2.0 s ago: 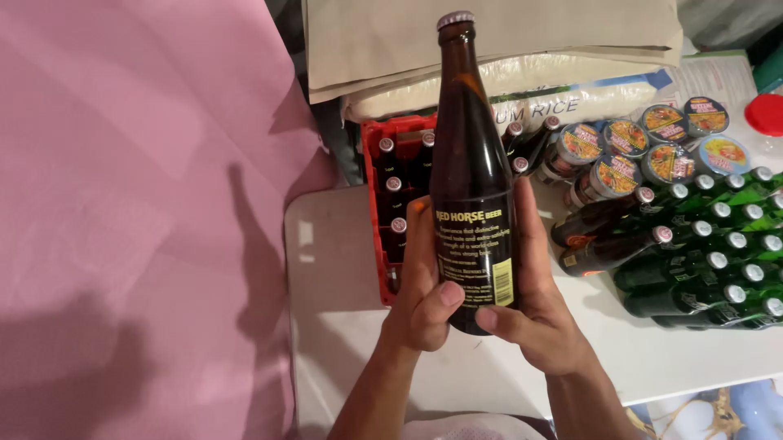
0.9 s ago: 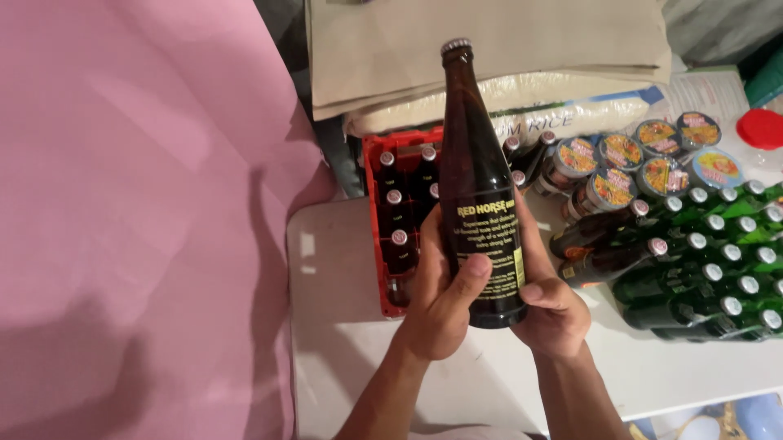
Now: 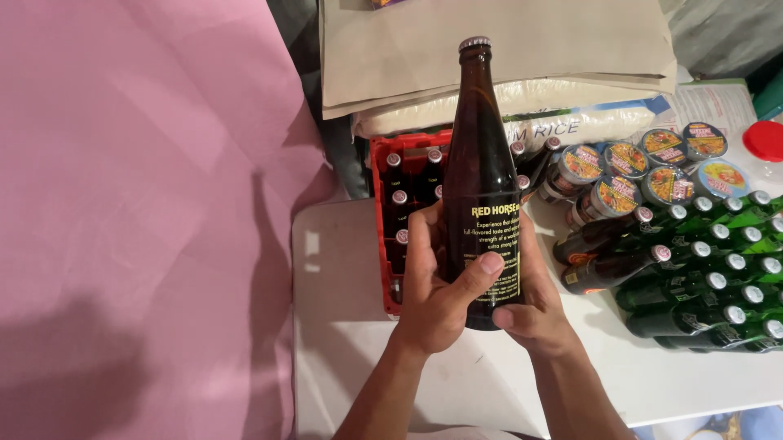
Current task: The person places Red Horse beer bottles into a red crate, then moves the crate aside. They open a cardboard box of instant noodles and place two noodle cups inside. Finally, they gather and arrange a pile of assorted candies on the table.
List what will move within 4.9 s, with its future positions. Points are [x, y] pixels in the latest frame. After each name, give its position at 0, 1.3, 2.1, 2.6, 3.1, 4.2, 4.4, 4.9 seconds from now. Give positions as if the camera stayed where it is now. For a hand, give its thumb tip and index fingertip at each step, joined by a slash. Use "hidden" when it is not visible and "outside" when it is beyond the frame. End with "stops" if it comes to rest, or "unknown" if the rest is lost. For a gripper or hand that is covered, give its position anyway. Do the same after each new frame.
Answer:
brown Red Horse beer bottle: [482, 202] [484, 198] [480, 196] [491, 202] [508, 155] [470, 201] [461, 209] [458, 216]
left hand: [493, 258]/[467, 205] [472, 263]/[463, 200] [466, 264]/[474, 199] [478, 263]/[486, 204] [560, 165]/[512, 79] [519, 160]/[486, 144] [500, 173]/[476, 154] [494, 193]/[475, 178]
right hand: [489, 311]/[498, 200] [507, 323]/[520, 188] [477, 308]/[528, 188] [483, 304]/[505, 211] [449, 239]/[504, 173] [452, 240]/[495, 193] [465, 245]/[481, 197] [469, 241]/[472, 207]

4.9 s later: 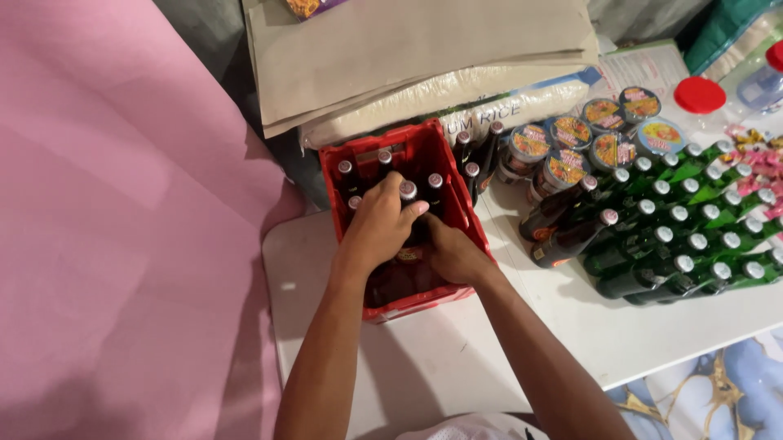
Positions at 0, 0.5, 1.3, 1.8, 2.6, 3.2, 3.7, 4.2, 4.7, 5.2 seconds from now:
brown Red Horse beer bottle: [412, 225] [414, 232] [412, 240] [402, 244] [390, 255] stops
brown Red Horse beer bottle: [568, 242] [568, 242] [568, 242] [568, 242] [569, 254] [562, 248] [554, 251] [590, 242] [521, 229] [440, 220]
left hand: [425, 203]/[405, 191] [423, 231]/[405, 217] [407, 240]/[407, 230] [423, 249]/[416, 222] [570, 263]/[590, 247] [542, 290]/[531, 265] [584, 296]/[549, 253] [646, 308]/[610, 270] [575, 315]/[534, 258] [402, 280]/[430, 238]
right hand: [421, 250]/[420, 216] [421, 247]/[421, 211] [422, 248]/[421, 219] [442, 245]/[441, 238] [597, 239]/[617, 218] [587, 238]/[591, 217] [586, 213]/[590, 208] [642, 160]/[623, 156] [551, 164]/[527, 140] [428, 110]/[406, 115]

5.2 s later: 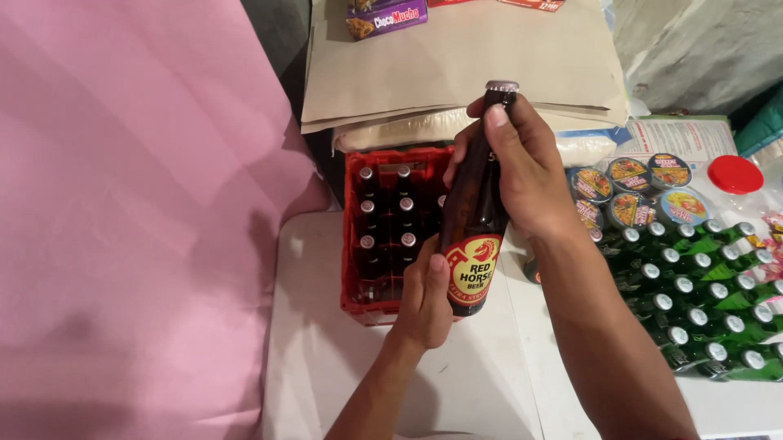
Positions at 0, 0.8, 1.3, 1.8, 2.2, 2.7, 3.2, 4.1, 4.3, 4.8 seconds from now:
brown Red Horse beer bottle: [475, 218] [454, 219] [445, 206] [438, 212] [447, 211] [461, 210] [464, 201] [438, 202] [441, 210] [448, 230]
left hand: [438, 254]/[465, 228] [411, 258]/[457, 229] [442, 253]/[426, 211] [437, 261]/[430, 218] [481, 295]/[417, 223] [454, 273]/[422, 240] [429, 293]/[468, 268] [459, 241]/[435, 186] [457, 239]/[439, 197] [436, 258]/[440, 243]
right hand: [492, 109]/[470, 113] [524, 120]/[492, 138] [473, 119]/[440, 128] [459, 147]/[440, 151] [469, 151]/[442, 147] [480, 153]/[470, 143] [541, 104]/[519, 128] [442, 166]/[449, 166] [439, 190]/[444, 184] [435, 230]/[445, 216]

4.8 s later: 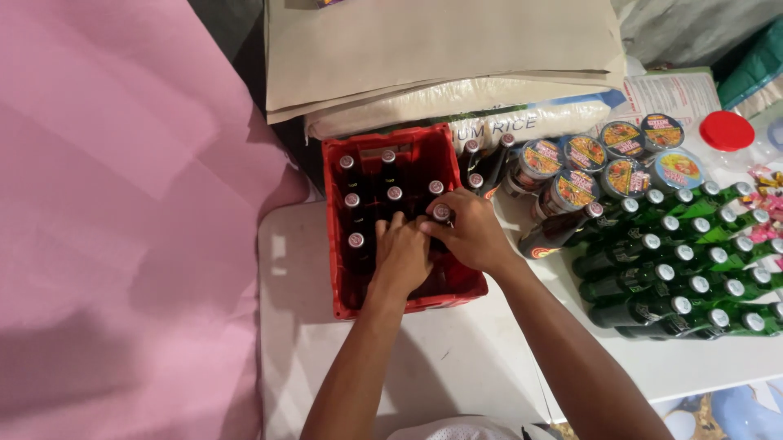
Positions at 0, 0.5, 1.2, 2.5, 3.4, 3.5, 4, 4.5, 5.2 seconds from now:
brown Red Horse beer bottle: [438, 230] [418, 235] [427, 240] [421, 236] stops
brown Red Horse beer bottle: [554, 232] [554, 232] [554, 232] [558, 239] [725, 224] [741, 214] [716, 200] [682, 232] [597, 253]
left hand: [423, 252]/[427, 235] [399, 239]/[407, 222] [407, 237]/[412, 229] [582, 267]/[560, 223] [707, 315]/[710, 269] [724, 299]/[743, 253] [717, 267]/[727, 250] [648, 283]/[718, 303] [543, 316]/[576, 327]
right hand: [423, 226]/[433, 209] [428, 241]/[426, 224] [444, 224]/[449, 221] [562, 223]/[566, 216] outside/[754, 138] outside/[752, 130] [723, 268]/[720, 171] [723, 246]/[701, 183] [641, 248]/[602, 176]

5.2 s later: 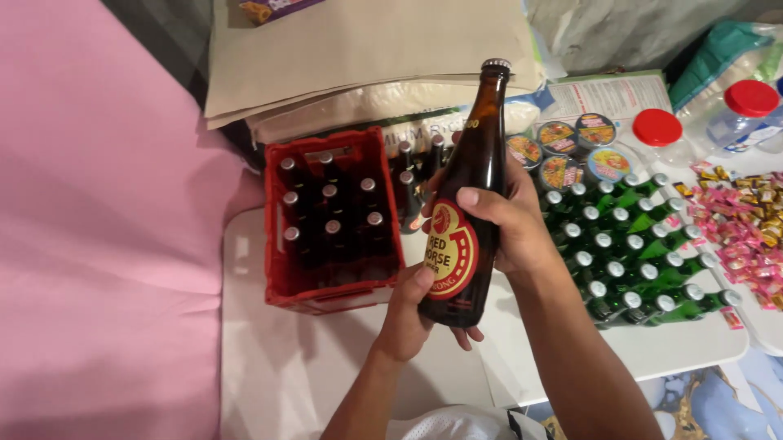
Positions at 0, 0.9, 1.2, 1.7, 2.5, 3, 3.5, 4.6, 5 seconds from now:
brown Red Horse beer bottle: [469, 210] [302, 220] [268, 227] [252, 228] [265, 240] [269, 236] [283, 233] [275, 229] [259, 230]
left hand: [422, 267]/[469, 282] [273, 285]/[324, 276] [243, 292]/[296, 276] [246, 302]/[279, 283] [226, 303]/[296, 272] [238, 285]/[281, 262] [226, 279]/[282, 252] [235, 306]/[266, 243] [221, 315]/[274, 254]
right hand: [465, 192]/[455, 141] [271, 203]/[282, 155] [232, 211]/[250, 176] [211, 218]/[233, 174] [255, 237]/[240, 174] [241, 283]/[267, 200] [285, 326]/[294, 189] [303, 203]/[265, 214] [260, 218]/[254, 182]

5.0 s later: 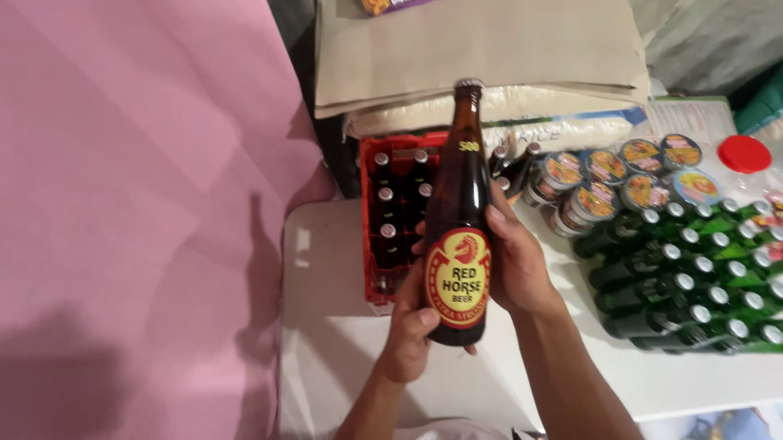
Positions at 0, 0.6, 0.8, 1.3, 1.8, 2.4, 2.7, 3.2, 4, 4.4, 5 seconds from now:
brown Red Horse beer bottle: [460, 224] [409, 179] [417, 199] [407, 229] [401, 254] [402, 268] [405, 272] [406, 267] [395, 277] stops
left hand: [432, 309]/[455, 249] [446, 276]/[426, 218] [434, 272]/[409, 223] [326, 223]/[373, 192] [396, 232]/[386, 212] [406, 247]/[398, 228] [403, 263]/[399, 246] [403, 268]/[403, 257] [530, 233]/[521, 214] [587, 236]/[558, 204] [552, 238]/[509, 218]
right hand: [491, 212]/[456, 172] [411, 185]/[400, 147] [409, 158]/[394, 129] [382, 204]/[389, 194] [384, 242]/[388, 226] [394, 265]/[393, 243] [397, 280]/[403, 258] [407, 268]/[407, 263] [515, 225]/[511, 219] [565, 201]/[566, 171] [512, 200]/[512, 173]

